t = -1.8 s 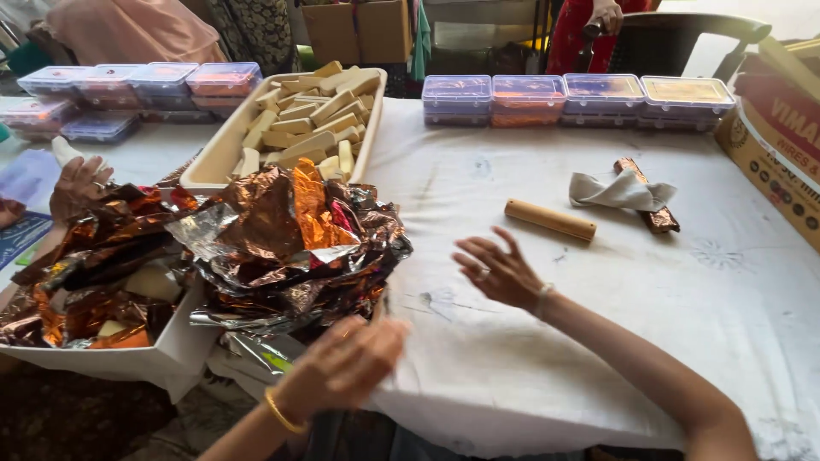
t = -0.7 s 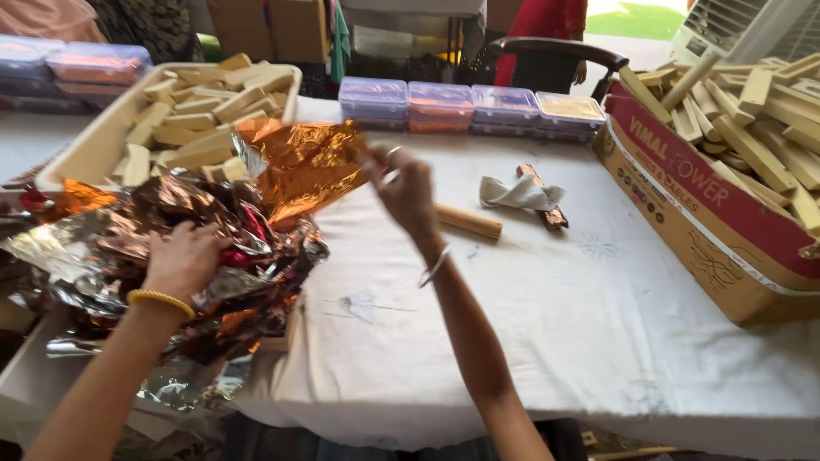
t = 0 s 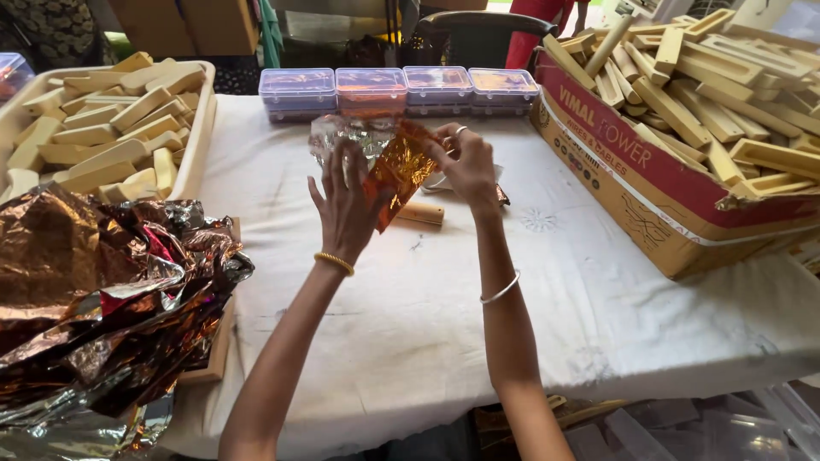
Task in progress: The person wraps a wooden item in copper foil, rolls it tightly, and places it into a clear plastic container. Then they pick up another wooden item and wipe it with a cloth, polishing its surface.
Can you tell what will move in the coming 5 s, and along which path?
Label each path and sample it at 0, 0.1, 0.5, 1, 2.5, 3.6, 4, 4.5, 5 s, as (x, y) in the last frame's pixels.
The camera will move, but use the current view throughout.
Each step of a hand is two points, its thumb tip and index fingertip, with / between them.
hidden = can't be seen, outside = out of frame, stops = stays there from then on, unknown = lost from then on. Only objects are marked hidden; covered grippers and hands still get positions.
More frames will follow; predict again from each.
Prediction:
wooden cylinder: (410, 213) (410, 213) (410, 213) (395, 203) (405, 163) (384, 176) (373, 211) stops
copper foil sheet: (378, 160) (383, 182) (369, 229) (363, 246) (363, 244) (375, 236) (381, 245) stops
left hand: (398, 194)/(351, 144) (406, 217)/(369, 165) (399, 242)/(378, 209) (371, 244)/(349, 236) (362, 250)/(369, 234) (372, 258)/(378, 239) (374, 260)/(381, 244) (378, 241)/(373, 241) (359, 204)/(342, 199)
right hand: (427, 139)/(432, 133) (420, 154)/(425, 145) (395, 197)/(400, 183) (416, 220)/(413, 195) (410, 198)/(414, 173) (401, 203)/(401, 175) (402, 227)/(391, 202) (402, 225)/(396, 201) (400, 222)/(388, 200)

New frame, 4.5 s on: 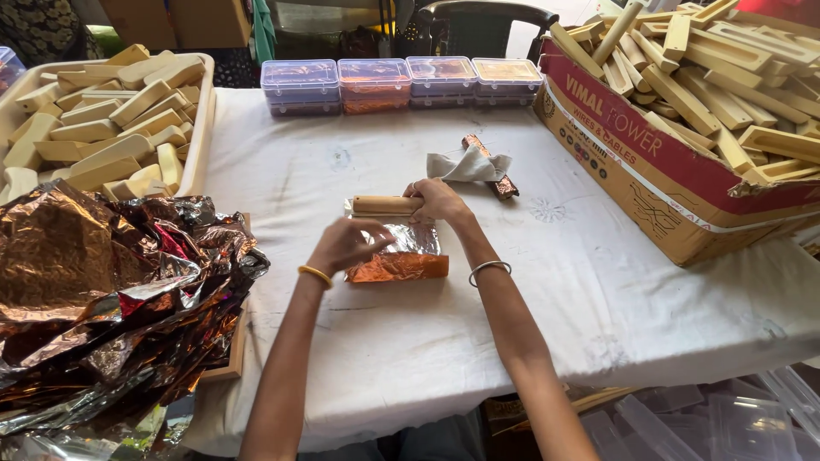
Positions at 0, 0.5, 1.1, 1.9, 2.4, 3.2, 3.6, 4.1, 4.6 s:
copper foil sheet: (396, 246) (389, 244) (395, 226) (395, 230) (400, 237) (390, 223) (389, 229) stops
left hand: (393, 241)/(387, 241) (368, 203)/(349, 197) (364, 205)/(347, 194) (376, 210)/(352, 187) (377, 220)/(369, 199) (374, 215)/(364, 198) (369, 217)/(364, 200) stops
right hand: (413, 224)/(405, 199) (411, 221)/(397, 198) (409, 186)/(399, 190) (405, 225)/(397, 203) (401, 227)/(393, 200) (402, 217)/(396, 195) stops

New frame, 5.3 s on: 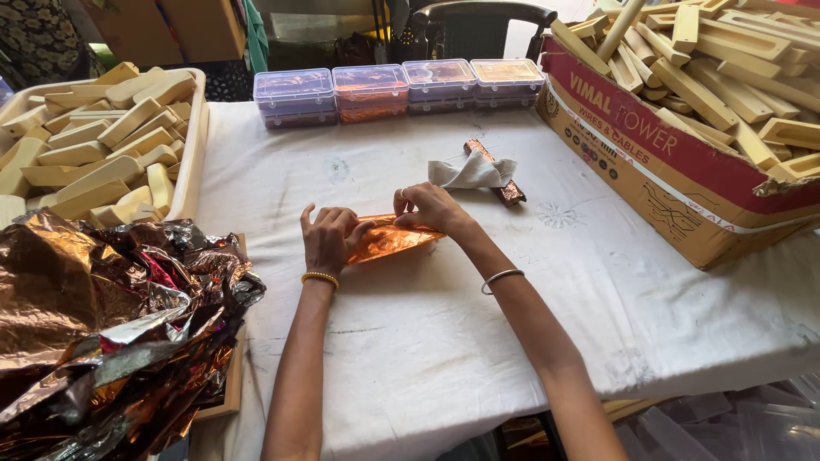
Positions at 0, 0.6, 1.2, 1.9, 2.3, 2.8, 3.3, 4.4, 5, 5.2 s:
left hand: (373, 224)/(355, 224) (369, 235)/(357, 219) (371, 231)/(360, 217) (369, 232)/(364, 218) (369, 234)/(364, 220) (369, 231)/(363, 217) (369, 229)/(363, 216) (370, 241)/(366, 224) (357, 235)/(368, 222) (369, 240)/(366, 222)
right hand: (394, 225)/(400, 212) (395, 233)/(393, 211) (396, 232)/(392, 208) (393, 232)/(392, 209) (392, 272)/(390, 246) (387, 260)/(390, 250) (386, 267)/(387, 252) (404, 229)/(400, 205) (402, 218)/(397, 212) (401, 219)/(395, 213)

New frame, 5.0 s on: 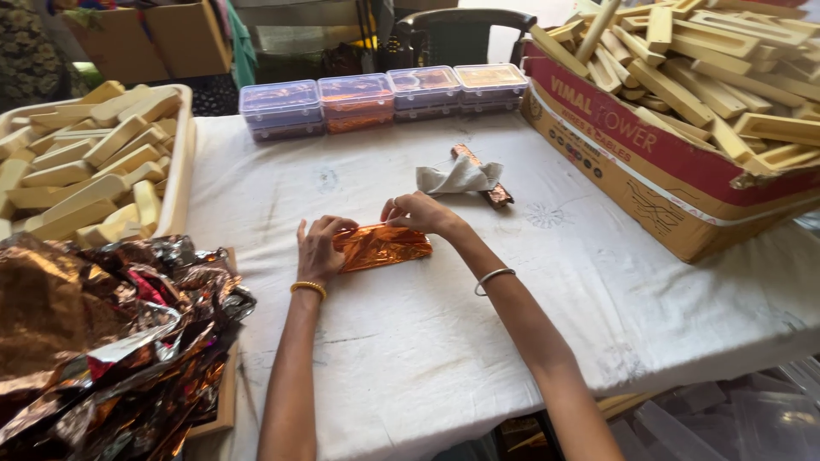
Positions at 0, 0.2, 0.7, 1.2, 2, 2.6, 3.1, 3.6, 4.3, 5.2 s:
left hand: (346, 242)/(356, 229) (358, 247)/(354, 229) (364, 244)/(354, 214) (388, 266)/(370, 210) (363, 241)/(355, 231) (357, 247)/(355, 227) (363, 243)/(353, 226) (363, 246)/(354, 227) (360, 248)/(354, 232) (361, 251)/(342, 216)
right hand: (390, 224)/(385, 218) (389, 224)/(384, 219) (396, 228)/(389, 218) (395, 236)/(390, 217) (399, 237)/(394, 217) (393, 239)/(396, 216) (388, 243)/(390, 215) (381, 245)/(386, 221) (381, 250)/(391, 226) (384, 243)/(389, 222)

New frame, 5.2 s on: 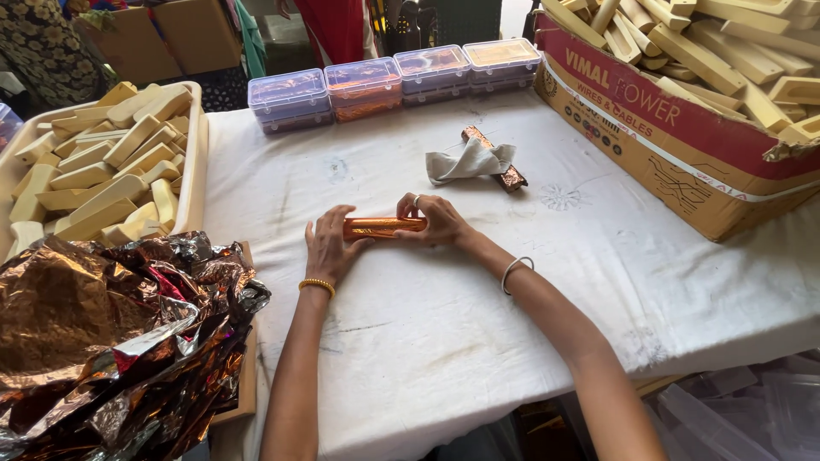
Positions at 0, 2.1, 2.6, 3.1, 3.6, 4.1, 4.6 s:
wooden cylinder: (384, 228) (472, 168) stops
copper foil sheet: (384, 228) (469, 167) stops
clear plastic hinged container: hidden hidden hidden hidden (425, 161) (389, 204) (392, 198)
left hand: (373, 243)/(353, 208) (374, 227)/(357, 215) (376, 227)/(360, 213) (374, 226)/(359, 213) (349, 199)/(347, 190) (390, 235)/(347, 183) (400, 234)/(359, 187)

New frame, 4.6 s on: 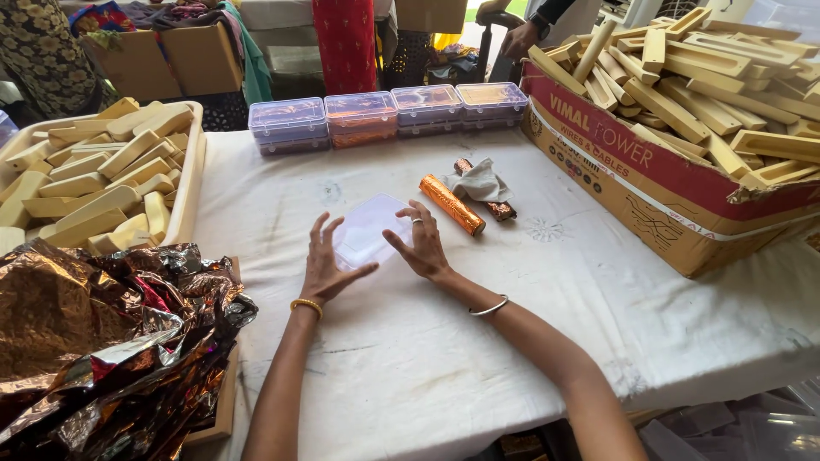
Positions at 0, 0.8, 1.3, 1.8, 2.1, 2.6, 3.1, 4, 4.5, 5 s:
wooden cylinder: (452, 205) (452, 205) (452, 205) (452, 205) (452, 205) (452, 205) (447, 209) (424, 185) (385, 242) (383, 240)
copper foil sheet: (452, 205) (452, 205) (452, 205) (452, 205) (452, 205) (452, 205) (445, 209) (421, 185) (382, 243) (381, 241)
clear plastic hinged container: (372, 232) (361, 229) (356, 228) (357, 228) (353, 235) (332, 225) (339, 226) (370, 229) (390, 243) (391, 245)
left hand: (378, 269)/(339, 219) (335, 239)/(311, 208) (310, 241)/(319, 224) (307, 242)/(308, 214) (302, 243)/(307, 216) (286, 232)/(284, 228) (294, 229)/(292, 227) (330, 246)/(321, 234) (340, 249)/(340, 237) (342, 249)/(341, 235)
right hand: (383, 234)/(402, 215) (407, 219)/(429, 209) (401, 227)/(433, 181) (397, 228)/(437, 184) (398, 231)/(410, 199) (443, 198)/(454, 202) (451, 218)/(464, 210) (434, 197)/(442, 189) (403, 258)/(404, 234) (403, 255)/(403, 231)

